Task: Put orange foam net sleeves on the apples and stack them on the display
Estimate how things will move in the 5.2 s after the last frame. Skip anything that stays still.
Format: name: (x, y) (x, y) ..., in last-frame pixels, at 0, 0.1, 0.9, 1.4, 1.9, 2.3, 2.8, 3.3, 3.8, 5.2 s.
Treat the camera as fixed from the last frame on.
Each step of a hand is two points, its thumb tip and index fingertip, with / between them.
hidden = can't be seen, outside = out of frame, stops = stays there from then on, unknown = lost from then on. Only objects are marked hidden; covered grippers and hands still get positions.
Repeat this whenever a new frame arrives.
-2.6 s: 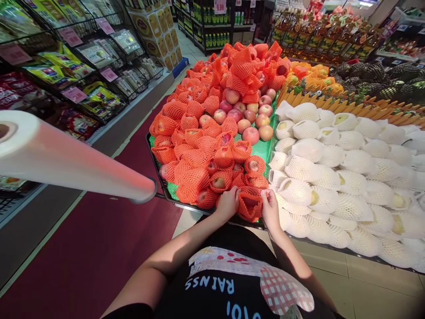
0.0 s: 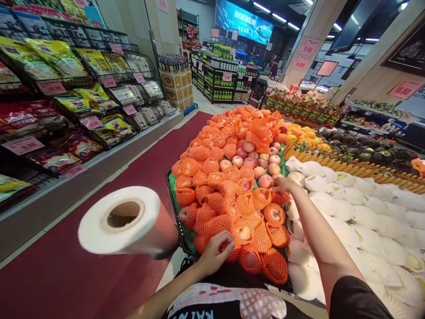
orange foam net sleeve: hidden hidden (249, 135) (240, 226) (230, 245) (223, 245) (220, 244) (236, 264) (274, 287) (299, 317)
pinkish-red apple: (266, 182) (266, 182) (266, 182) (266, 182) (266, 182) (264, 180) (264, 249) (268, 259) (277, 259) (277, 259)
left hand: (235, 241)/(231, 250) (234, 238)/(230, 246) (229, 228)/(226, 237) (231, 210)/(231, 211) (230, 242)/(236, 226) (224, 254)/(219, 252) (217, 230)/(214, 229) (235, 246)/(232, 244) (276, 268)/(267, 262) (298, 296)/(287, 295)
right hand: (268, 183)/(273, 178) (264, 171)/(269, 168) (245, 142)/(244, 140) (251, 222)/(253, 214) (252, 190)/(254, 187) (264, 186)/(267, 174) (272, 264)/(258, 236) (278, 267)/(262, 241) (330, 260)/(295, 241) (315, 298)/(307, 263)

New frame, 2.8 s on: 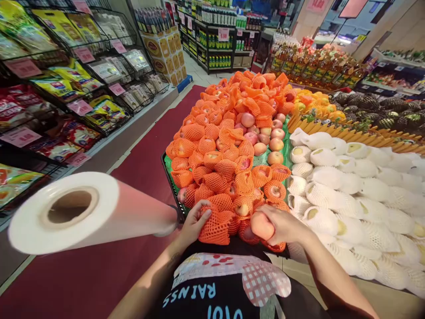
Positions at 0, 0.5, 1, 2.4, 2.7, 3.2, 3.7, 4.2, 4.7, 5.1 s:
orange foam net sleeve: (216, 223) (233, 240) (270, 259) (294, 282) (274, 263) (272, 233) (272, 232) (279, 238) (280, 244) (286, 230)
pinkish-red apple: (262, 225) (268, 233) (274, 234) (274, 234) (274, 234) (272, 231) (274, 231) (283, 238) (285, 245) (290, 229)
left hand: (211, 211)/(210, 209) (231, 225)/(229, 222) (272, 243)/(264, 238) (293, 266)/(284, 264) (272, 247)/(267, 248) (259, 219)/(255, 218) (260, 217)/(256, 220) (268, 218)/(264, 226) (274, 216)/(267, 225) (290, 255)/(276, 213)
right hand: (270, 238)/(257, 213) (276, 240)/(261, 217) (330, 234)/(294, 217) (311, 267)/(306, 236) (292, 257)/(297, 229) (282, 221)/(287, 212) (283, 233)/(280, 220) (287, 226)/(279, 220) (297, 233)/(272, 227) unknown

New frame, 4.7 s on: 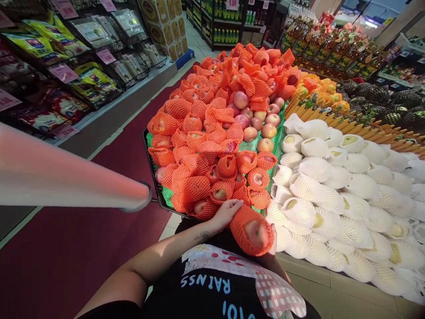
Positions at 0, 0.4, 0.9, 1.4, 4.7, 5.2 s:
orange foam net sleeve: (252, 231) (258, 217) (241, 222) (257, 142) hidden hidden
pinkish-red apple: (254, 232) (259, 216) (242, 222) (255, 143) hidden hidden
left hand: (248, 202)/(242, 212) (256, 242)/(252, 200) (245, 242)/(232, 204) (219, 239)/(211, 207) unknown

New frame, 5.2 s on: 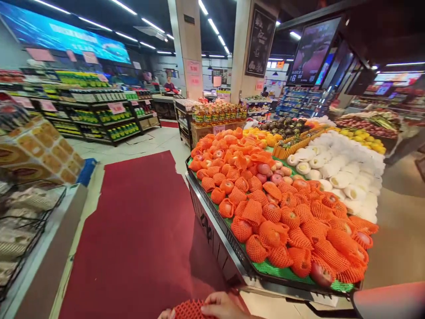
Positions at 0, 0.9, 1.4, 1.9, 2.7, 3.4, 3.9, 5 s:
orange foam net sleeve: hidden (197, 210) (232, 210) (242, 227) (266, 258) (235, 198) (240, 206) (240, 196)
red apple: hidden hidden hidden (271, 191) (275, 188) (244, 185) (246, 197) (240, 191)

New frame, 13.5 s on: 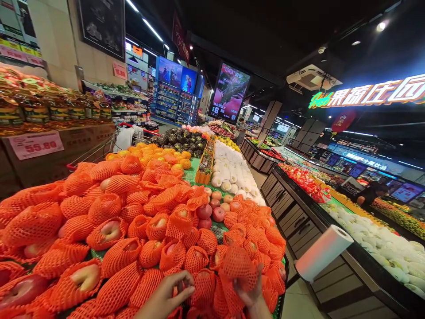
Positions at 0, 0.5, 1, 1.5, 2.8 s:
dark red apple: (205, 224) (205, 224) (205, 224) (206, 210) (216, 252)
right hand: (246, 262)/(233, 260) (217, 237)/(220, 215) unknown

